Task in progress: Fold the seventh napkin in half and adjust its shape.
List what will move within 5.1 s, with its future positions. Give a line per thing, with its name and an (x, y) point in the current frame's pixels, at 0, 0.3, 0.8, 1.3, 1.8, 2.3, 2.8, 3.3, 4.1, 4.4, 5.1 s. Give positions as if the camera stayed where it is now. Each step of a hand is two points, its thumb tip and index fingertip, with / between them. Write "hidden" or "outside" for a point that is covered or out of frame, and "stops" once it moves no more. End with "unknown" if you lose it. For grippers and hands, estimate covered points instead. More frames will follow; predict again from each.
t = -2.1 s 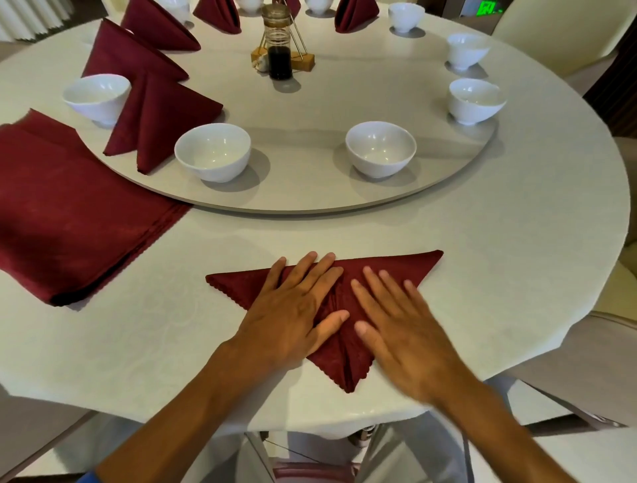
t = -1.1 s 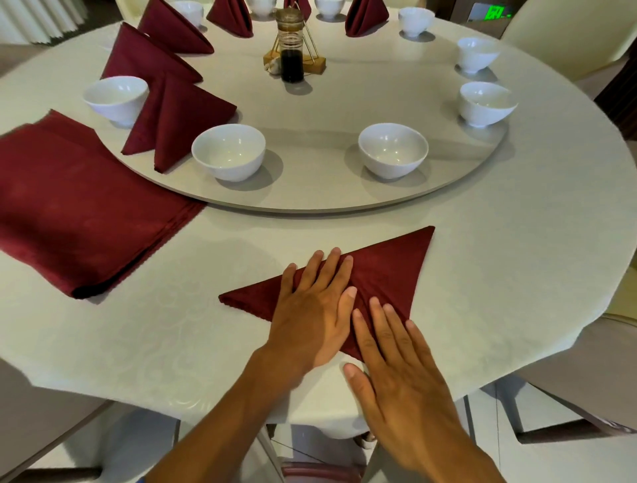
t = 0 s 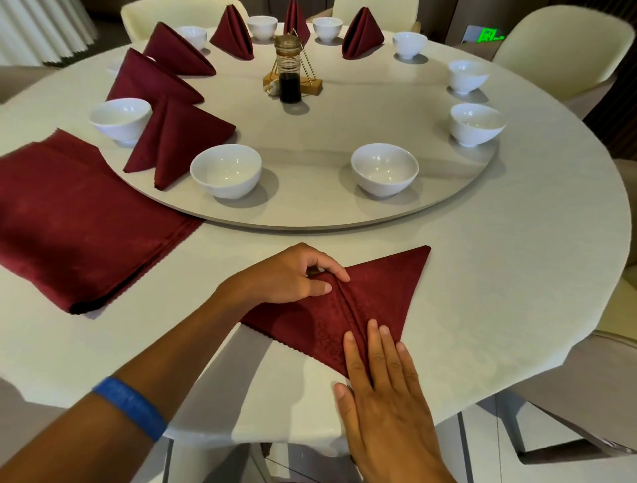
dark red cloth napkin: (343, 307) (342, 306) (343, 312) (339, 300) (333, 305) (346, 303) (327, 306) (306, 311) (335, 276) (322, 296) (309, 306)
left hand: (332, 285)/(352, 278) (328, 287)/(353, 273) (353, 278)/(376, 221) (307, 339)/(309, 303) (288, 342)/(274, 345) (337, 309)/(330, 284) (297, 321)/(299, 288) (286, 331)/(289, 294) (336, 305)/(325, 297) (305, 286)/(287, 221) (287, 314)/(295, 284)
right hand: (346, 369)/(357, 335) (346, 370)/(352, 336) (359, 293)/(346, 283) (385, 331)/(381, 292) (407, 333)/(400, 322) (362, 308)/(353, 302) (366, 320)/(371, 275) (328, 296)/(337, 256) (322, 289)/(321, 284) (336, 272)/(319, 268) (346, 296)/(346, 258)

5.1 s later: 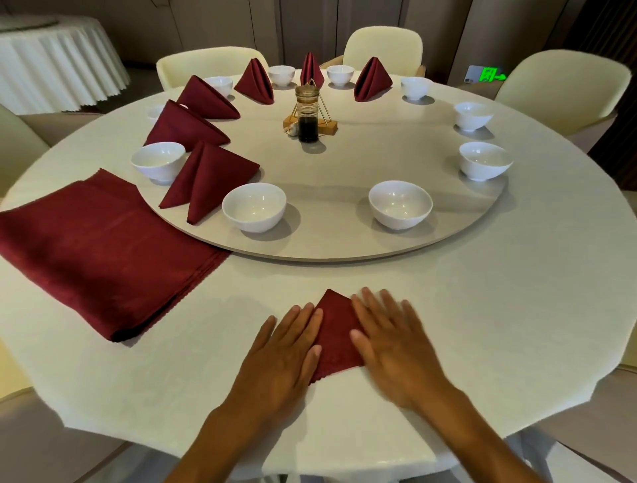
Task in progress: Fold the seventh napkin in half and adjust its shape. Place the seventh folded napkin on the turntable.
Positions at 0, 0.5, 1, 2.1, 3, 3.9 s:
dark red cloth napkin: (335, 337) (337, 348) (355, 325) (320, 203) (322, 209) (322, 209)
dark red cloth napkin: (111, 251) (111, 251) (111, 251) (111, 251) (111, 251) (149, 277)
left hand: (313, 344)/(319, 314) (305, 344)/(309, 307) (305, 287)/(313, 267) (305, 229)/(297, 231) (279, 280)/(282, 280) (232, 317)/(238, 315)
right hand: (370, 327)/(367, 289) (336, 322)/(337, 311) (354, 303)/(350, 309) (332, 224)/(344, 228) (361, 294)/(364, 285) (248, 294)/(258, 277)

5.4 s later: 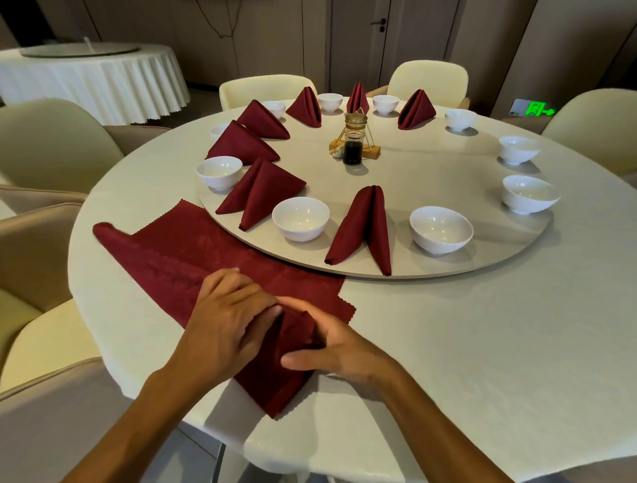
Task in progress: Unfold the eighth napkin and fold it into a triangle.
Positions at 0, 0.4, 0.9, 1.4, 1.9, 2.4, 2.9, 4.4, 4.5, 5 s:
dark red cloth napkin: (249, 334) (234, 373) (212, 378) (225, 399) (283, 394) (343, 388) (392, 383) (386, 379) (383, 378) (381, 387)
pile of dark red napkins: (189, 237) (189, 237) (179, 265) (208, 272) (201, 264) (183, 253) (186, 258) stops
left hand: (278, 304)/(274, 308) (240, 345)/(246, 324) (187, 355)/(206, 316) (174, 310)/(193, 295) (252, 336)/(256, 318) (225, 319)/(226, 312) (378, 303)/(366, 269) (334, 284)/(322, 257) (329, 286)/(319, 257) (331, 315)/(332, 302)
right hand: (285, 354)/(276, 303) (296, 345)/(283, 332) (237, 395)/(242, 356) (282, 375)/(290, 386) (325, 360)/(327, 314) (431, 329)/(441, 321) (468, 354)/(473, 313) (444, 306)/(438, 299) (442, 314)/(437, 309) (443, 314)/(442, 304)

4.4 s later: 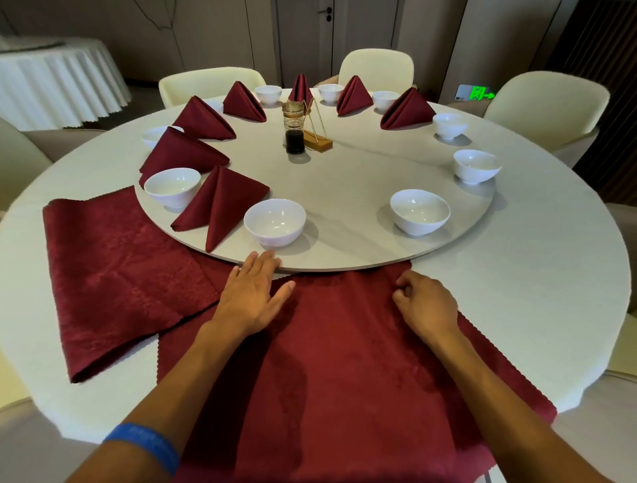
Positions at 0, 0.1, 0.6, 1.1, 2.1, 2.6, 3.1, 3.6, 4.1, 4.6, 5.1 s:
dark red cloth napkin: (348, 373) (344, 373) (344, 381) (352, 323) (345, 344) (352, 309) (363, 329) (353, 324) (346, 327) (343, 323) (336, 322)
left hand: (291, 283)/(277, 256) (287, 285)/(274, 256) (291, 315)/(290, 302) (269, 238)/(264, 222) outside/(288, 454) (275, 335)/(278, 302) (312, 396)/(315, 373) (289, 286)/(286, 273) (277, 283)/(281, 272) (278, 280)/(281, 269) (268, 280)/(272, 271)
right hand: (401, 292)/(395, 286) (399, 300)/(394, 296) (400, 300)/(399, 290) (394, 193)/(400, 176) (474, 460)/(444, 431) (428, 289)/(430, 279) (418, 356)/(412, 336) (362, 268)/(365, 250) (348, 265)/(358, 241) stops

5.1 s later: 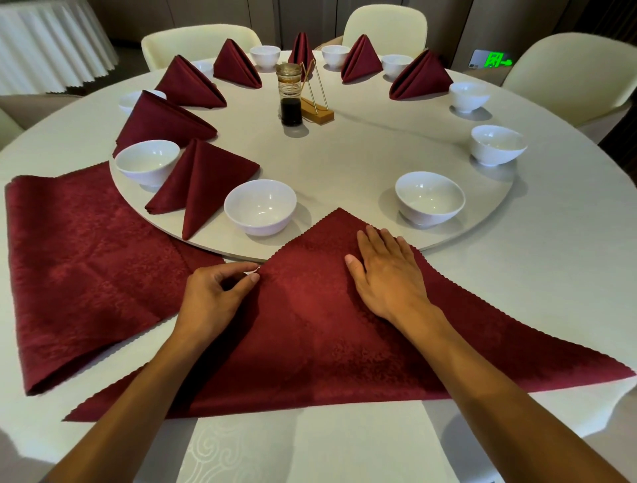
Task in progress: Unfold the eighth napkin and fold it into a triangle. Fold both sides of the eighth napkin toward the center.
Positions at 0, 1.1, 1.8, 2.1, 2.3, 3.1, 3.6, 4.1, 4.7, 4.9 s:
dark red cloth napkin: (333, 324) (338, 326) (350, 320) (340, 322) (337, 323) (358, 331) (370, 315) stops
left hand: (257, 275)/(261, 265) (377, 393)/(372, 354) (374, 398)/(369, 349) (261, 421)/(265, 363) (119, 432)/(121, 369) (229, 218)/(234, 222) (252, 290)/(247, 271) (252, 298)/(253, 288) (337, 433)/(339, 379) (245, 341)/(239, 300)
right hand: (352, 254)/(363, 229) (538, 352)/(541, 313) (380, 385)/(387, 343) (383, 385)/(395, 347) (383, 389)/(396, 348) (340, 404)/(331, 390) (362, 373)/(356, 362) (363, 397)/(362, 383) (363, 408)/(362, 388) (362, 407)/(362, 385)

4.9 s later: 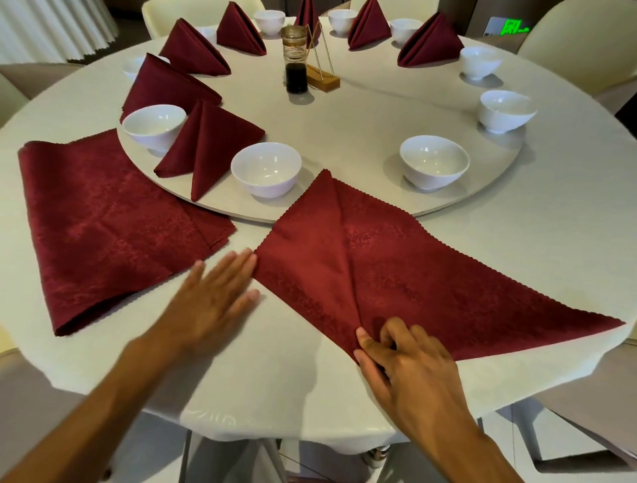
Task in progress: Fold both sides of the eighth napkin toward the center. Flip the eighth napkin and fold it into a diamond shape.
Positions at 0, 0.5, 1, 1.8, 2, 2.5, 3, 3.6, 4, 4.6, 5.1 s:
dark red cloth napkin: (368, 269) (367, 267) (370, 272) (345, 253) (344, 251) (346, 261) (346, 265) (347, 272) (349, 264) (391, 309) (364, 353)
left hand: (252, 291)/(246, 257) (332, 319)/(321, 279) (367, 354)/(345, 301) (377, 370)/(375, 310) (375, 368)/(370, 326) (362, 363)/(360, 355) (356, 370)/(356, 358) (311, 367)/(320, 338) (325, 337)/(351, 303) (359, 212)/(381, 197) (349, 269)/(350, 266)
right hand: (362, 351)/(362, 334) (363, 353)/(361, 334) (521, 345)/(499, 315) (357, 191)/(358, 190) (352, 193)/(358, 190) (388, 294)/(374, 281) (418, 286)/(415, 249) (372, 363)/(353, 321) (394, 325)/(372, 288) (460, 241)/(430, 246) (390, 280)/(381, 279)

